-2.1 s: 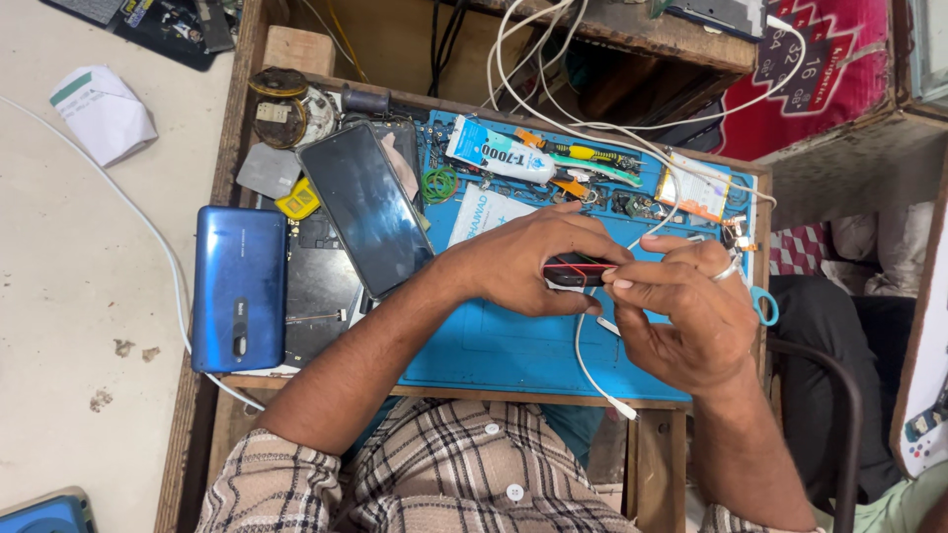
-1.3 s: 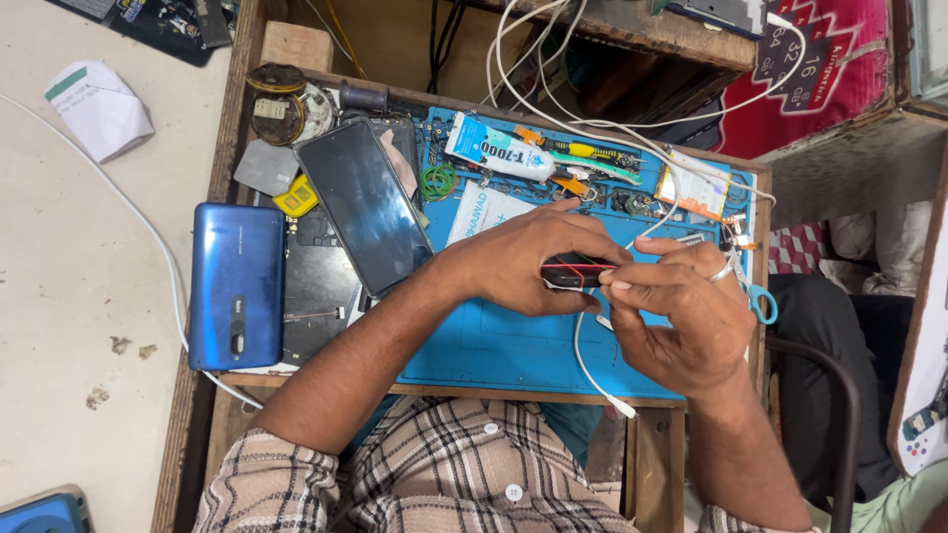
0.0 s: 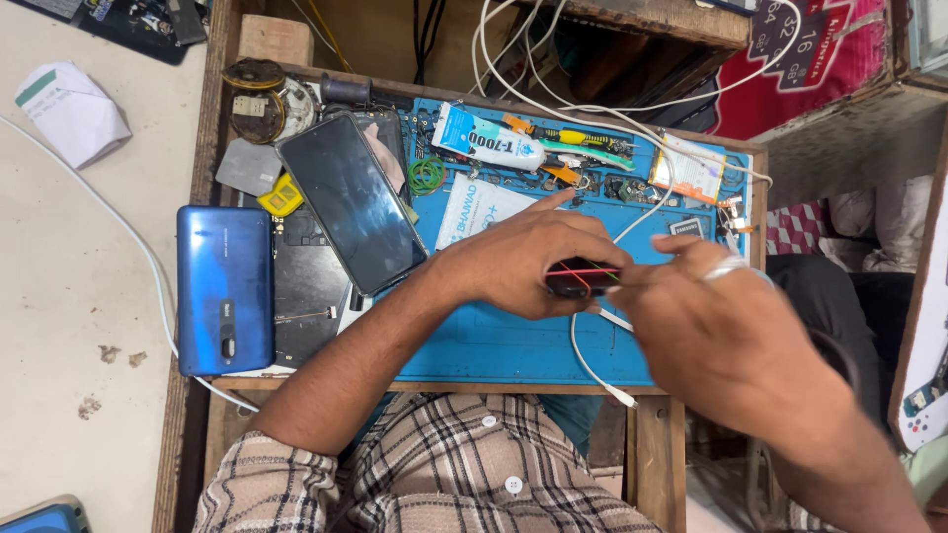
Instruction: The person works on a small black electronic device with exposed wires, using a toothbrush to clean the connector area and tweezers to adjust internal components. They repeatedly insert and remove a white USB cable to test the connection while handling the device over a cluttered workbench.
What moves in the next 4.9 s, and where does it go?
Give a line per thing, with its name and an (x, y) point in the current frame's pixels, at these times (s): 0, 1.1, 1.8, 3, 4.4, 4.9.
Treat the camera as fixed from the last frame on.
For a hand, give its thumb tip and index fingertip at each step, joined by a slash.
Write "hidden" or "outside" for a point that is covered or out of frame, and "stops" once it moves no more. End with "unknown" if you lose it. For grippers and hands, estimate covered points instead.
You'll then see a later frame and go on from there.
left hand: (577, 312)/(622, 277) (586, 311)/(627, 265) (584, 308)/(635, 259) (584, 311)/(627, 265) stops
right hand: (637, 309)/(629, 311) (616, 282)/(639, 279) (609, 285)/(623, 288) (614, 278)/(638, 274) (668, 288)/(674, 282) (631, 278)/(651, 272)

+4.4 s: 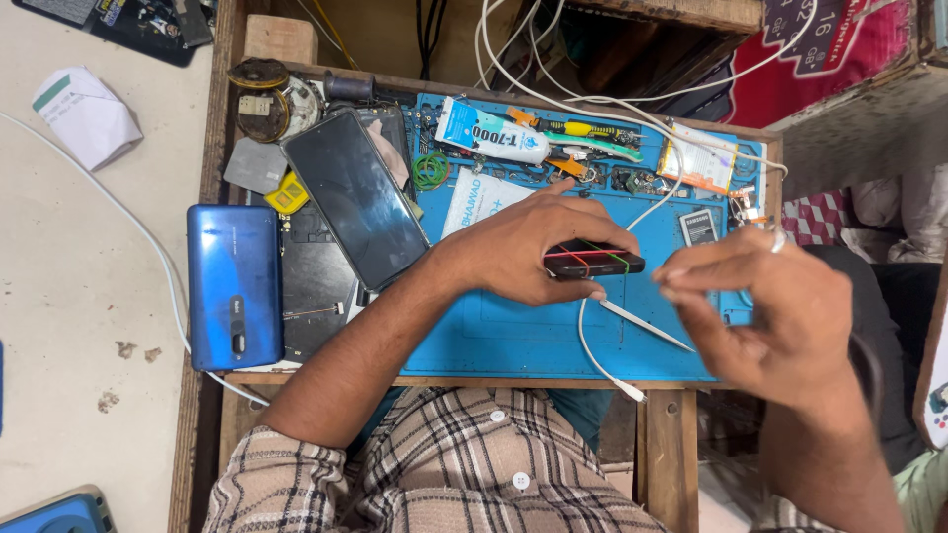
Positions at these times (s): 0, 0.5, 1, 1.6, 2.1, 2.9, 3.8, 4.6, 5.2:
black phone wrapped in rubber bands: (592, 261) (589, 260) (586, 263) (588, 261) (588, 253) (578, 234) (589, 269) stops
small thin metal blade: (661, 286) hidden hidden hidden (661, 248) hidden hidden hidden hidden
left hand: (593, 303)/(634, 255) (590, 303)/(633, 254) (590, 305)/(633, 254) (591, 304)/(633, 252) (592, 298)/(633, 251) (585, 277)/(621, 225) (588, 306)/(633, 262) (585, 301)/(630, 260) (586, 297)/(631, 258)
right hand: (673, 281)/(678, 275) (635, 271)/(655, 264) (627, 268)/(647, 263) (635, 271)/(654, 263) (703, 235)/(707, 229) (587, 297)/(581, 291) (653, 281)/(674, 265) (613, 284)/(628, 282) (610, 282)/(634, 282)

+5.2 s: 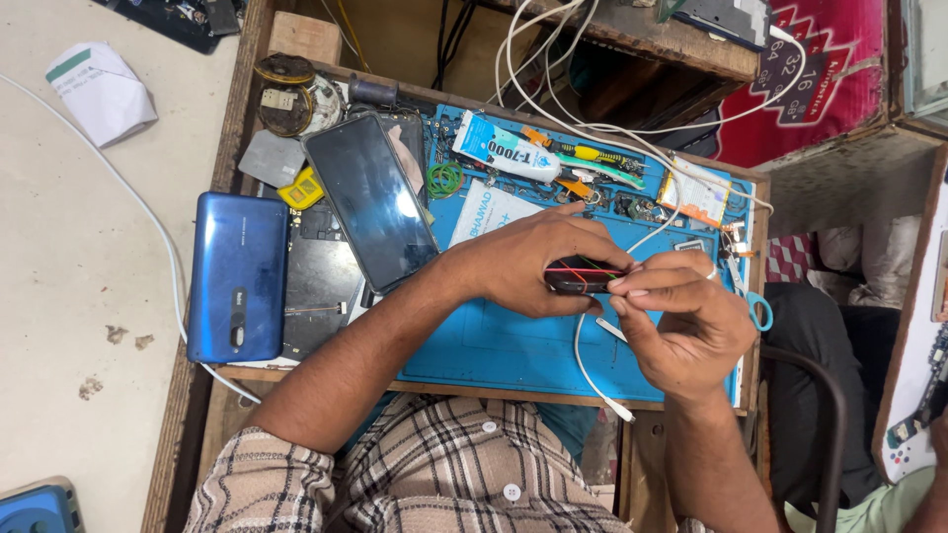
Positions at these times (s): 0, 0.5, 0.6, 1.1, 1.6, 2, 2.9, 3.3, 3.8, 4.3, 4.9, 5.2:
small thin metal blade: hidden hidden hidden (618, 290) hidden hidden hidden hidden hidden (677, 290) hidden hidden
left hand: (584, 310)/(629, 275) (586, 313)/(630, 277) (583, 313)/(628, 275) (587, 319)/(630, 273) (587, 311)/(630, 268) (585, 312)/(630, 275) (586, 313)/(632, 274) (589, 313)/(632, 277) (591, 316)/(640, 276) (598, 321)/(644, 279) stops
right hand: (612, 296)/(636, 297) (611, 292)/(634, 299) (614, 291)/(633, 297) (616, 289)/(637, 292) (603, 292)/(625, 285) (610, 292)/(631, 289) (621, 290)/(638, 292) (611, 293)/(630, 293) (626, 292)/(633, 294) (695, 283)/(713, 278) (645, 295)/(664, 284) (653, 294)/(669, 286)

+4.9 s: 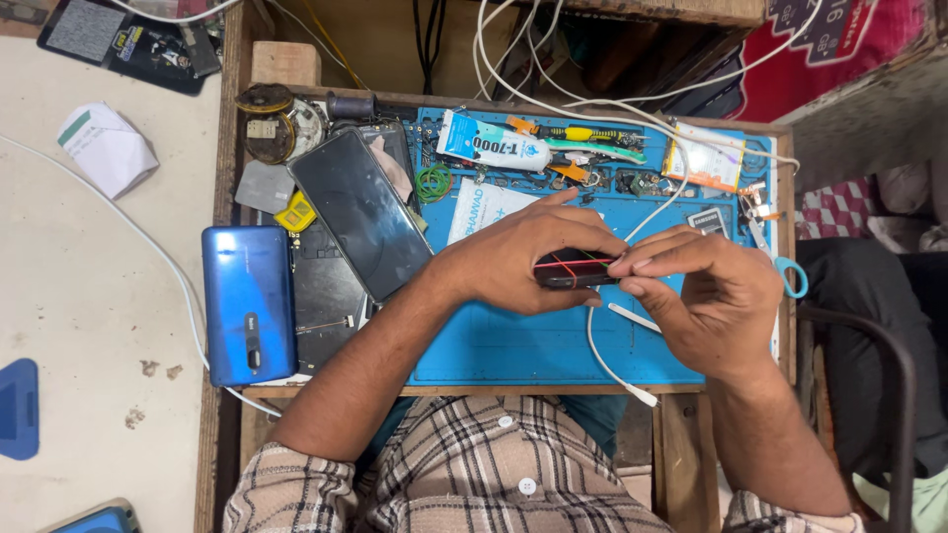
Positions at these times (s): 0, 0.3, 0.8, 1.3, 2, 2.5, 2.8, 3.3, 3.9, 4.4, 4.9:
right hand: (627, 282)/(645, 269) (634, 280)/(651, 270) (630, 275)/(648, 268) (616, 277)/(635, 272) (599, 278)/(622, 282) (600, 273)/(627, 280) (595, 275)/(622, 282) (598, 278)/(619, 282) (606, 275)/(614, 284) (639, 292)/(651, 287) (619, 289)/(640, 282)

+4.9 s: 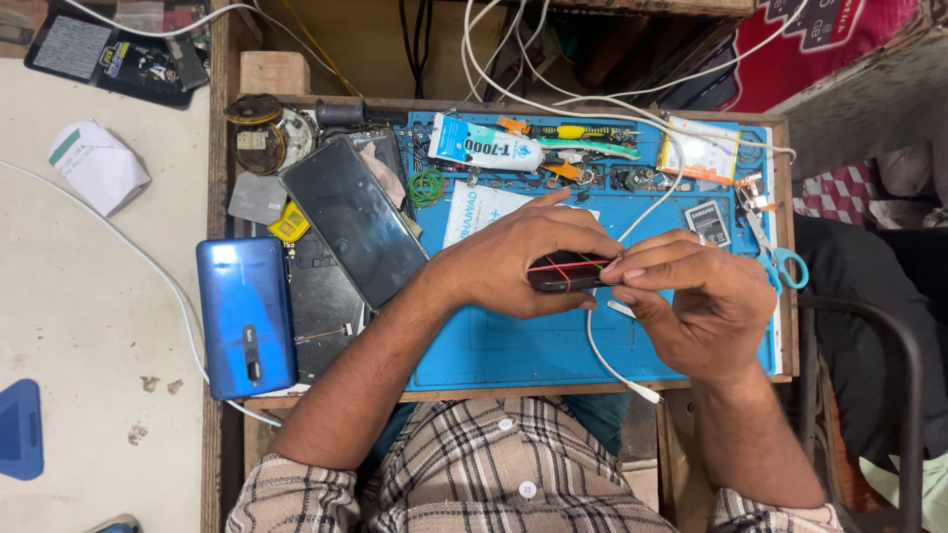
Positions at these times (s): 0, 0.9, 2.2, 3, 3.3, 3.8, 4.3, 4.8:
right hand: (616, 287)/(636, 280) (596, 274)/(616, 283) (602, 278)/(619, 288) (656, 278)/(678, 270) (636, 284)/(655, 271) (618, 292)/(644, 284) (624, 292)/(632, 293) (641, 300)/(660, 292)

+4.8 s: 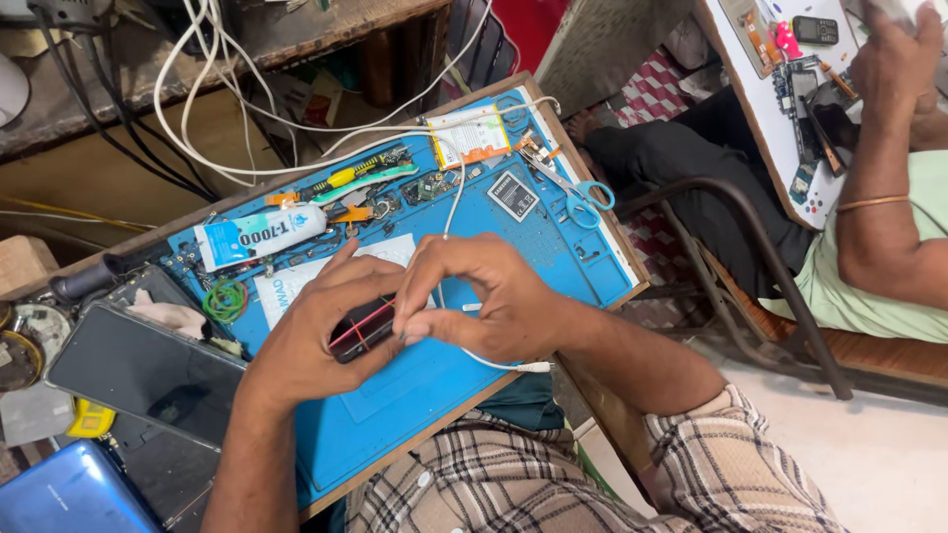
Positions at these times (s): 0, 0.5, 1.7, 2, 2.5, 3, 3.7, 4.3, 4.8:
black phone wrapped in rubber bands: (367, 327) (341, 317) (239, 252) (272, 292) (311, 315) (364, 333) (380, 287) (260, 367) (319, 385)
green and white toothbrush: (355, 185) (355, 185) (355, 185) (355, 185) (355, 185) (355, 185) (355, 185) (355, 185) (347, 205)
white printed paper card: (335, 287) (335, 287) (335, 287) (375, 291) (379, 325) (329, 326) (334, 337) (318, 352) (318, 352)
small thin metal blade: hidden (491, 237) hidden hidden (487, 260) stops
left hand: (401, 347)/(417, 298) (386, 342)/(385, 284) (326, 284)/(307, 246) (301, 279)/(340, 244) (340, 306)/(323, 259) (396, 340)/(388, 292) (404, 296)/(405, 248) (317, 361)/(280, 314) (362, 405)/(338, 348)
right hand: (411, 331)/(415, 318) (498, 240)/(492, 233) (474, 266)/(467, 249) (418, 297)/(402, 262) (397, 351)/(380, 325) (391, 315)/(377, 290) (395, 326)/(388, 309) (489, 184)/(483, 169) (351, 224)/(330, 210)

